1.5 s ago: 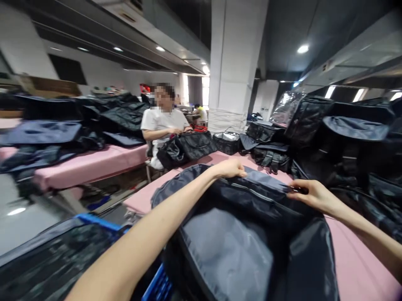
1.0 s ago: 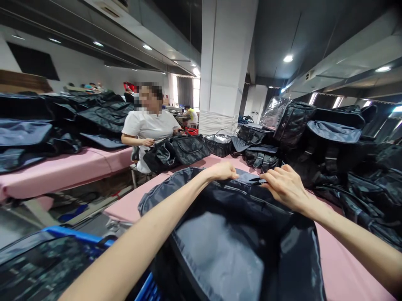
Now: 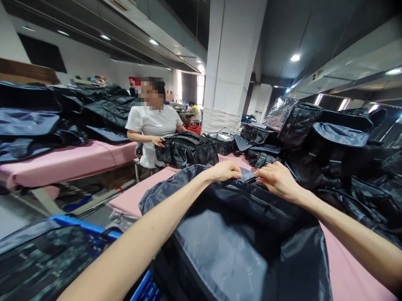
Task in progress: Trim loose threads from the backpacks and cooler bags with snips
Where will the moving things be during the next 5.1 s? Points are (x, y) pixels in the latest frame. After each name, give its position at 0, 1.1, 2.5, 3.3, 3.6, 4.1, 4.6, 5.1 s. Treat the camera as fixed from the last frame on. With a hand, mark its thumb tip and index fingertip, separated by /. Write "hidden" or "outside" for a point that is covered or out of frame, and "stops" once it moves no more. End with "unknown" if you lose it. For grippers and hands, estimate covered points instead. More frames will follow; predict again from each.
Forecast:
black camouflage backpack with grey lining: (236, 238) (233, 242) (236, 248) (236, 246) (237, 244) (240, 245) (239, 234) (244, 228)
small black thread snips: (254, 179) (269, 182) hidden (256, 181) (274, 197) (272, 207) (271, 207) (274, 206)
left hand: (240, 177)/(235, 181) (252, 185)/(255, 187) (243, 184)/(238, 183) (243, 184)/(243, 187) (240, 181)/(243, 179) (249, 185)/(247, 186) (251, 186)/(253, 188) (253, 186)/(250, 190)
right hand: (258, 180)/(257, 179) (273, 185)/(272, 182) unknown

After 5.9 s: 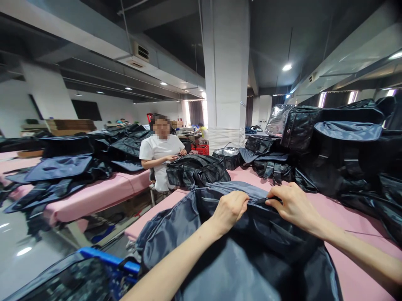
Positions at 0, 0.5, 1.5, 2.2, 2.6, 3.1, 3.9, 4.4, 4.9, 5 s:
black camouflage backpack with grey lining: (242, 251) (241, 250) (244, 253) (241, 258) (240, 253) (243, 253) (223, 273) (219, 278) stops
small black thread snips: (270, 199) (261, 199) (271, 201) (257, 199) (255, 203) (258, 197) (262, 212) (252, 213) stops
left hand: (246, 200)/(249, 202) (246, 198)/(248, 203) (247, 202)/(249, 204) (239, 202)/(242, 203) (236, 193)/(239, 199) (235, 194)/(237, 195) (235, 210)/(228, 209) (232, 212)/(226, 210) (237, 211)/(230, 211) (236, 211)/(230, 211)
right hand: (269, 199)/(271, 201) (263, 198)/(266, 200) (268, 202)/(269, 202) (260, 200)/(261, 199) (257, 200)/(261, 203) (262, 194)/(263, 194) (263, 216)/(262, 214) (257, 214)/(257, 215) (252, 212)/(252, 212) (251, 211)/(251, 214)

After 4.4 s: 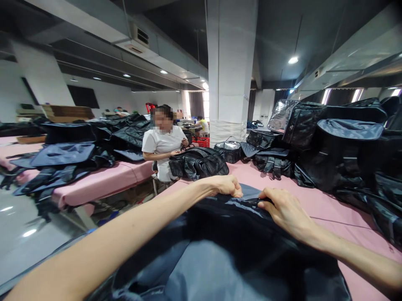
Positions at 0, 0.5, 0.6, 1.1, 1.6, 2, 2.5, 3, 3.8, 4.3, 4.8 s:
black camouflage backpack with grey lining: (229, 253) (229, 254) (229, 254) (232, 252) (232, 251) (240, 249) (241, 252) (238, 253) (244, 245) (243, 249) (238, 251)
small black thread snips: (258, 201) (256, 198) (256, 198) (266, 201) (256, 200) (273, 191) (270, 206) (270, 214) hidden hidden hidden
left hand: (240, 199)/(234, 198) (244, 198)/(237, 198) (243, 199)/(237, 199) (244, 198)/(237, 198) (243, 198)/(235, 197) (234, 184)/(233, 189) (228, 201)/(229, 203) (230, 206)/(233, 208) (239, 203)/(238, 212) (241, 208)/(240, 213) (242, 209)/(242, 214)
right hand: (262, 202)/(261, 203) (258, 200)/(257, 200) (257, 199)/(257, 202) (265, 201)/(265, 200) (259, 199)/(259, 203) (274, 193)/(272, 192) (268, 210)/(264, 204) (276, 213)/(266, 213) unknown

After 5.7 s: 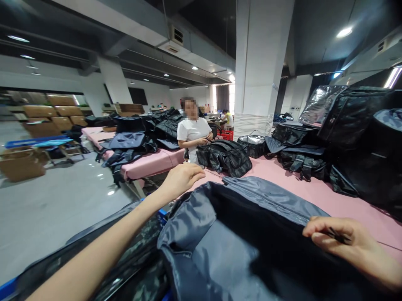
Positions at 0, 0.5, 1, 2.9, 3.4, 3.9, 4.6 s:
black camouflage backpack with grey lining: (258, 247) (259, 252) (251, 247) (253, 226) (276, 228) (300, 234) (296, 235)
small black thread snips: (338, 236) (306, 206) (245, 186) hidden (332, 234) outside (312, 249)
left hand: (205, 174)/(204, 177) (234, 186)/(232, 188) (231, 186)/(230, 190) (253, 156)/(250, 155) (247, 169)/(250, 167) (272, 191)/(270, 188) (271, 187)/(270, 192)
right hand: (310, 236)/(305, 239) (288, 211)/(283, 201) (245, 187)/(250, 187) unknown

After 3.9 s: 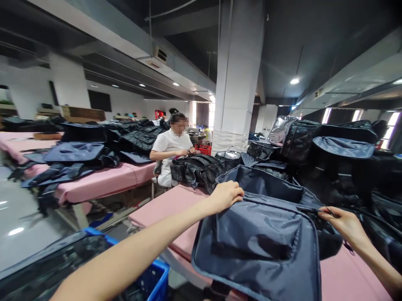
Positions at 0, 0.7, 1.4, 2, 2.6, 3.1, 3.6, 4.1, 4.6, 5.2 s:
black camouflage backpack with grey lining: (264, 234) (260, 233) (254, 232) (261, 233) (261, 232) (267, 229) (263, 239) (261, 241) (262, 215) (259, 215)
small black thread snips: (327, 212) (269, 241) (262, 198) (275, 202) (274, 204) (328, 260) (331, 253) (325, 254) (318, 178) (289, 164)
left hand: (241, 197)/(240, 196) (241, 194)/(240, 199) (241, 194)/(240, 199) (248, 197)/(247, 199) (252, 196)/(251, 201) (199, 207)/(212, 201) (210, 218)/(220, 220) (209, 218)/(219, 220) (228, 161)/(228, 161) (224, 161)/(225, 160)
right hand: (319, 213)/(319, 211) (268, 233)/(257, 233) (271, 199)/(264, 197) (278, 200)/(276, 200) (275, 203)/(271, 203) (314, 249)/(316, 245) (307, 244)/(309, 249) (306, 247)/(308, 251) (315, 169)/(304, 171) (281, 166)/(282, 166)

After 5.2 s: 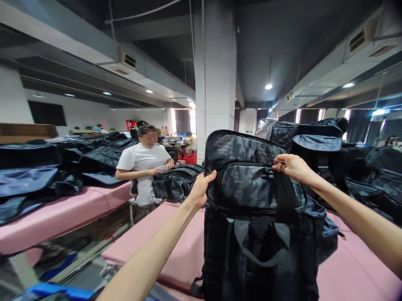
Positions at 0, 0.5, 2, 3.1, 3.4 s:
black camouflage backpack with grey lining: (261, 222) (263, 225) (261, 237) (265, 247) (265, 245)
small black thread snips: (281, 165) hidden (294, 209) (340, 236) (349, 228)
right hand: (273, 168)/(274, 167) (220, 204)/(214, 201) (295, 217)/(289, 220) (339, 226)/(334, 227) (344, 223)/(343, 227)

